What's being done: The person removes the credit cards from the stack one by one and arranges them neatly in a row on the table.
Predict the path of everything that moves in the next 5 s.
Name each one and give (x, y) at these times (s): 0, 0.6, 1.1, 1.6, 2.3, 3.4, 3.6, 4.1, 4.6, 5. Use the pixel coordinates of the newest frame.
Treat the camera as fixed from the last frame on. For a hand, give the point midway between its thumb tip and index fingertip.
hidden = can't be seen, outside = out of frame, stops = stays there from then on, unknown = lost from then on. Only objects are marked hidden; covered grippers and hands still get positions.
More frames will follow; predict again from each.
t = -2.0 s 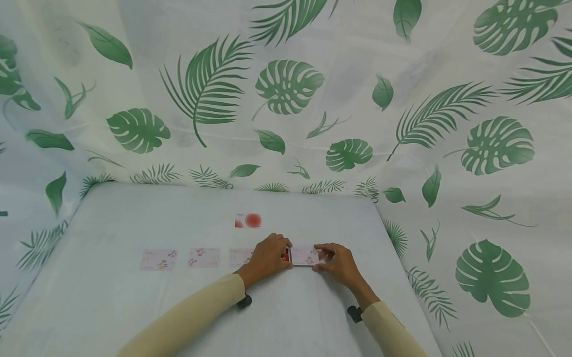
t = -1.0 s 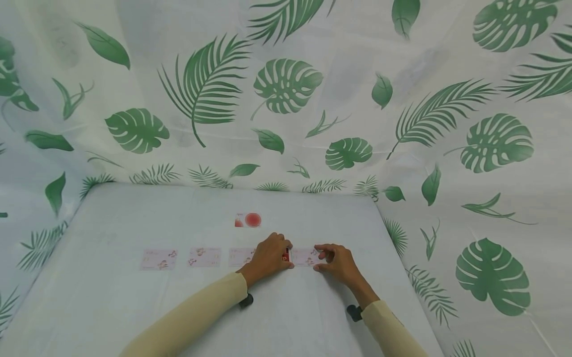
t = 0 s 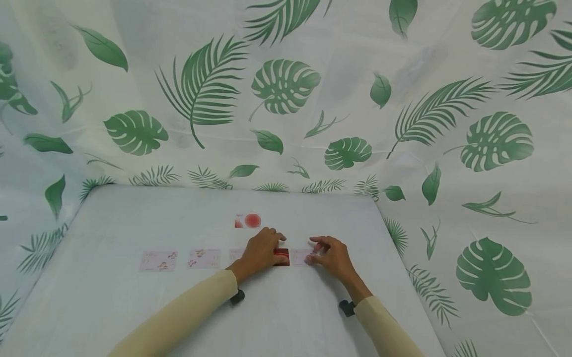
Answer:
left hand: (296, 249) (287, 242) (278, 236) (271, 233) (262, 229) (248, 222) stops
right hand: (318, 248) (310, 242) (303, 238) (297, 235) (288, 231) (276, 223) (275, 223) (271, 220) stops

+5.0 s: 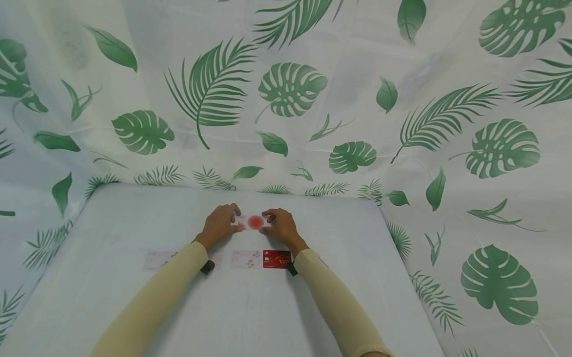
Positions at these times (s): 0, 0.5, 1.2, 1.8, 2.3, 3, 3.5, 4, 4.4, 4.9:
white card with red circle: (250, 222) (251, 221) (253, 221) (259, 221) (263, 221) (271, 225) (278, 227) (283, 229) (288, 230) (292, 231)
left hand: (251, 221) (250, 221) (254, 222) (260, 221) (265, 221) (272, 224) (279, 226) (286, 228) (290, 230) (294, 231)
right hand: (272, 221) (270, 220) (272, 220) (275, 219) (281, 221) (288, 224) (294, 227) (300, 229) (305, 230) (309, 232)

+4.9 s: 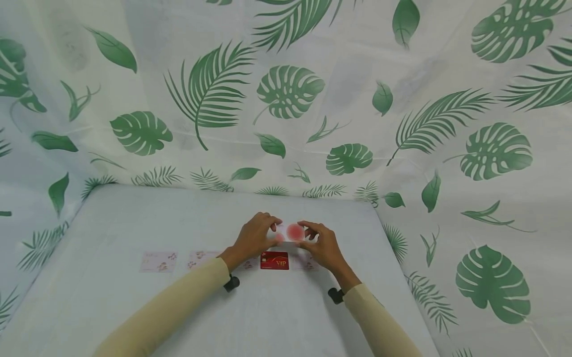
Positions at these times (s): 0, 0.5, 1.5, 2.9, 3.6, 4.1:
white card with red circle: (290, 232) (295, 236) (304, 239) (313, 247) (317, 251) (321, 253)
left hand: (291, 232) (295, 234) (300, 236) (311, 244) (315, 248) (319, 250)
right hand: (307, 233) (312, 236) (320, 240) (330, 249) (335, 252) (338, 253)

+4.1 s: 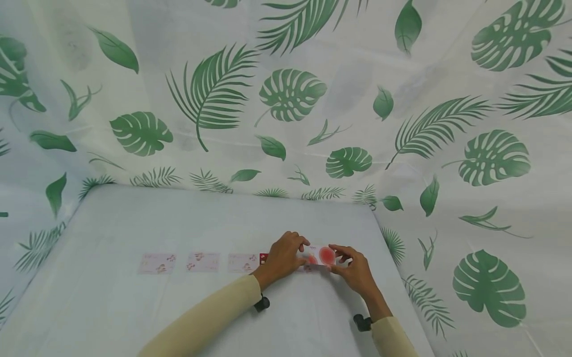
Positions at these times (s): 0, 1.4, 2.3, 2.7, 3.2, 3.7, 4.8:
white card with red circle: (320, 256) (328, 262) (331, 264) (333, 265) (333, 265) (333, 266) hidden
left hand: (318, 252) (328, 257) (329, 261) (330, 262) (330, 262) (329, 260) (315, 250)
right hand: (337, 256) (347, 259) (349, 264) (350, 265) (350, 266) (351, 261) (326, 241)

